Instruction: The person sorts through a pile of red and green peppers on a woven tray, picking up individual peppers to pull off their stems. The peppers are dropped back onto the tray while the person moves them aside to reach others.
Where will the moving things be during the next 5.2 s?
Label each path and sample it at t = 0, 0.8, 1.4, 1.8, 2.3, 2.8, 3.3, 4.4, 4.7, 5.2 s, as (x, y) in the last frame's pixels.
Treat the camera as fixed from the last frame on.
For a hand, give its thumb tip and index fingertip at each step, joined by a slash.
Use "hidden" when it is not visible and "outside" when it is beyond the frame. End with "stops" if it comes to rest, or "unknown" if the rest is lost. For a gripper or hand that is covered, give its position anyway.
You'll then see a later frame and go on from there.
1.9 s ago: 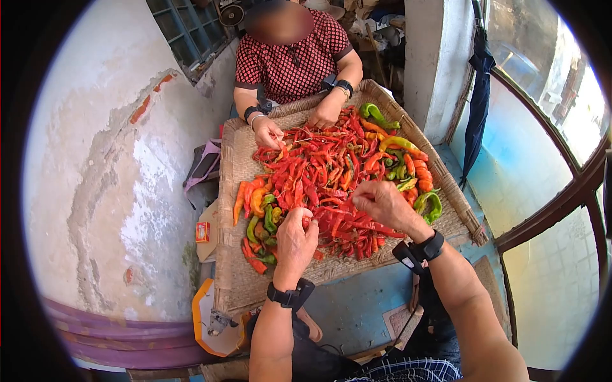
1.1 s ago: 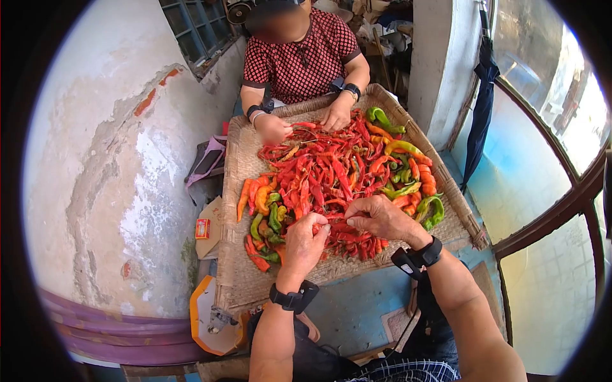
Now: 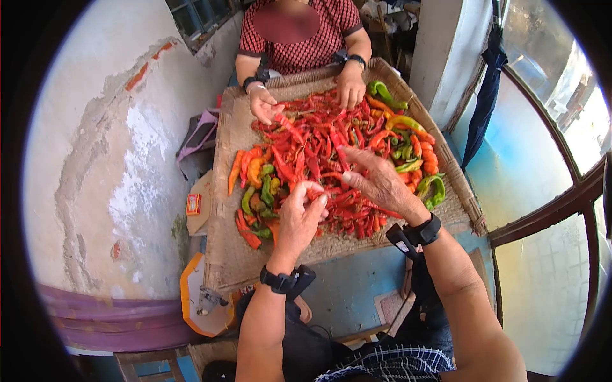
small red chili pepper: (314, 196) (300, 132) hidden hidden hidden hidden hidden hidden hidden hidden
slender orange-red chili pepper: hidden hidden hidden hidden (363, 173) (348, 190) (349, 193) (342, 189) (341, 166) (324, 125)
large orange-red pepper: hidden hidden hidden (313, 191) (300, 194) stops
left hand: (323, 196)/(321, 191) (307, 137)/(286, 128) (352, 189)/(358, 169) (336, 218)/(353, 203) (339, 228)/(346, 210) (329, 231)/(342, 212) (334, 225)/(339, 207) (344, 225)/(345, 220) (341, 228)/(344, 224) (340, 232)/(350, 217)
right hand: (342, 179)/(347, 141) (379, 159)/(384, 137) (382, 173)/(384, 158) (372, 159)/(373, 142) (372, 171)/(371, 162) (372, 171)/(368, 165) (358, 185)/(356, 180) (356, 188)/(353, 180) (367, 160)/(368, 157) (361, 178)/(358, 154)

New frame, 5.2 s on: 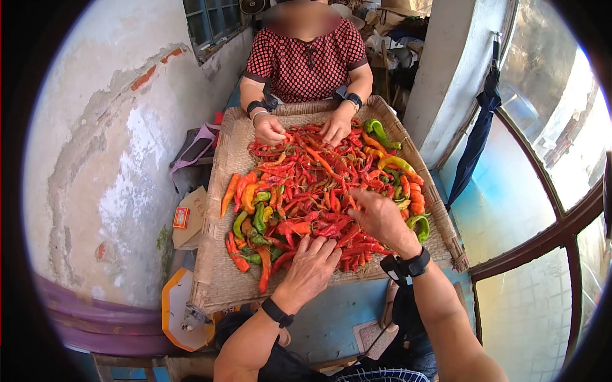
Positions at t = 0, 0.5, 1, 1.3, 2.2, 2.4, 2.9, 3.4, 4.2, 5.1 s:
short red chili pepper: hidden (349, 236) (336, 250) hidden hidden hidden hidden hidden hidden hidden
large orange-red pepper: (295, 227) (295, 227) (295, 227) (295, 227) (308, 231) (310, 231) (292, 214) (281, 210) (324, 162) (324, 162)
left hand: (328, 264)/(338, 251) (337, 267)/(335, 254) (335, 258)/(335, 249) (329, 245)/(331, 233) (317, 243)/(316, 228) (307, 237)/(307, 221) (295, 222)/(288, 210) (261, 205)/(252, 192) (310, 225)/(311, 211) (297, 237)/(298, 232)
right hand: (351, 214)/(351, 192) (354, 215)/(352, 209) (349, 234)/(345, 234) (343, 203)/(345, 188) (349, 185)/(350, 168) (338, 223)/(336, 215) (354, 195)/(349, 186) (326, 209)/(326, 190) (327, 206)/(323, 197) (336, 240)/(333, 233)

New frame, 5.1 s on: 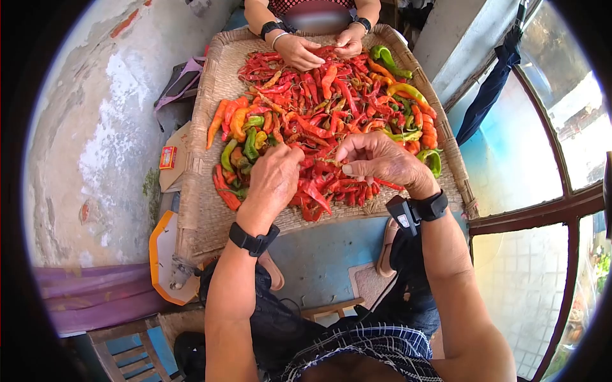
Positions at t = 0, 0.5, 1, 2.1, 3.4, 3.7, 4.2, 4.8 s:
glossy red chili pepper: hidden hidden hidden hidden (320, 165) (295, 144) (309, 151) (280, 142)
left hand: (294, 163)/(296, 156) (313, 168)/(312, 154) (308, 171)/(305, 167) (309, 168)/(303, 144) (325, 174)/(321, 166) (303, 149)/(303, 150) (319, 158)/(315, 147) (286, 144)/(290, 146)
right hand: (342, 165)/(339, 158) (340, 162)/(324, 147) (358, 163)/(358, 160) (336, 128)/(344, 119) (335, 167)/(328, 156) (355, 106)/(359, 94) (331, 168)/(330, 156) (339, 151)/(336, 150)

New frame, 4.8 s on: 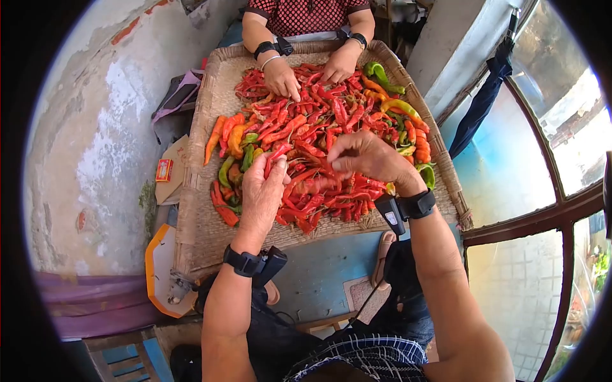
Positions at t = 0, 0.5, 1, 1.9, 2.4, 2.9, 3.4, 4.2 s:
glossy red chili pepper: (276, 156) (273, 151) (279, 153) (287, 158) (285, 155) (292, 157) (291, 156) (299, 164)
left hand: (282, 158)/(286, 160) (281, 152)/(283, 151) (283, 155)/(287, 156) (294, 162)/(296, 158) (292, 156)/(292, 156) (296, 160)/(298, 159) (299, 159)/(298, 156) (310, 175)/(302, 161)
right hand: (334, 165)/(331, 164) (334, 155)/(328, 130) (338, 156)/(330, 145) (329, 173)/(326, 148) (360, 133)/(358, 121) (355, 154)/(354, 126) (349, 152)/(346, 133) (329, 164)/(333, 162)

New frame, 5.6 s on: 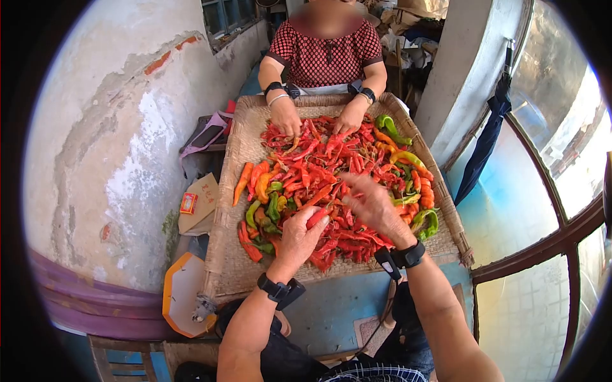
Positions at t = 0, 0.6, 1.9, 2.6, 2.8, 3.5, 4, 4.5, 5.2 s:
glossy red chili pepper: (317, 217) (311, 220) (309, 213) (306, 215) (312, 218) (309, 214) (320, 222) (296, 211) hidden
left hand: (327, 219)/(321, 212) (321, 223)/(315, 218) (318, 215)/(320, 213) (314, 217)/(312, 207) (321, 220)/(319, 208) (316, 213)/(318, 209) (326, 226)/(325, 223) (305, 212)/(308, 213) (329, 264)/(327, 230)
right hand: (345, 201)/(342, 174) (349, 227)/(350, 227) (367, 178)/(366, 176) (362, 224)/(363, 218) (365, 182)/(364, 177) (362, 220)/(367, 222) (331, 234)/(333, 223) (358, 192)/(368, 171) (355, 216)/(359, 198)

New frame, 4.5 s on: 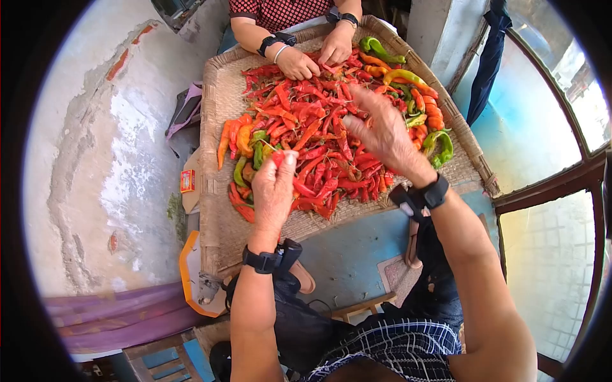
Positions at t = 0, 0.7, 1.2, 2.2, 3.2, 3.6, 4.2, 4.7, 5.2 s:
tapered red chili pepper: hidden (327, 187) (327, 181) (318, 155) hidden hidden hidden hidden hidden
long red chili pepper: hidden hidden hidden hidden hidden hidden hidden (319, 166) (324, 154)
left hand: (288, 155)/(294, 157) (330, 211)/(320, 171) (326, 190)/(322, 176) (323, 168)/(316, 166) (332, 208)/(321, 168) (315, 188)/(315, 166) (313, 180)/(315, 163) (308, 179)/(306, 162) (305, 166)/(297, 152)
right hand: (344, 119)/(353, 93) (350, 149)/(351, 127) (354, 156)/(355, 148) (327, 157)/(330, 161) (343, 165)/(340, 153) (351, 154)/(347, 145) (332, 177)/(314, 145) (337, 163)/(330, 152) (350, 159)/(345, 144)

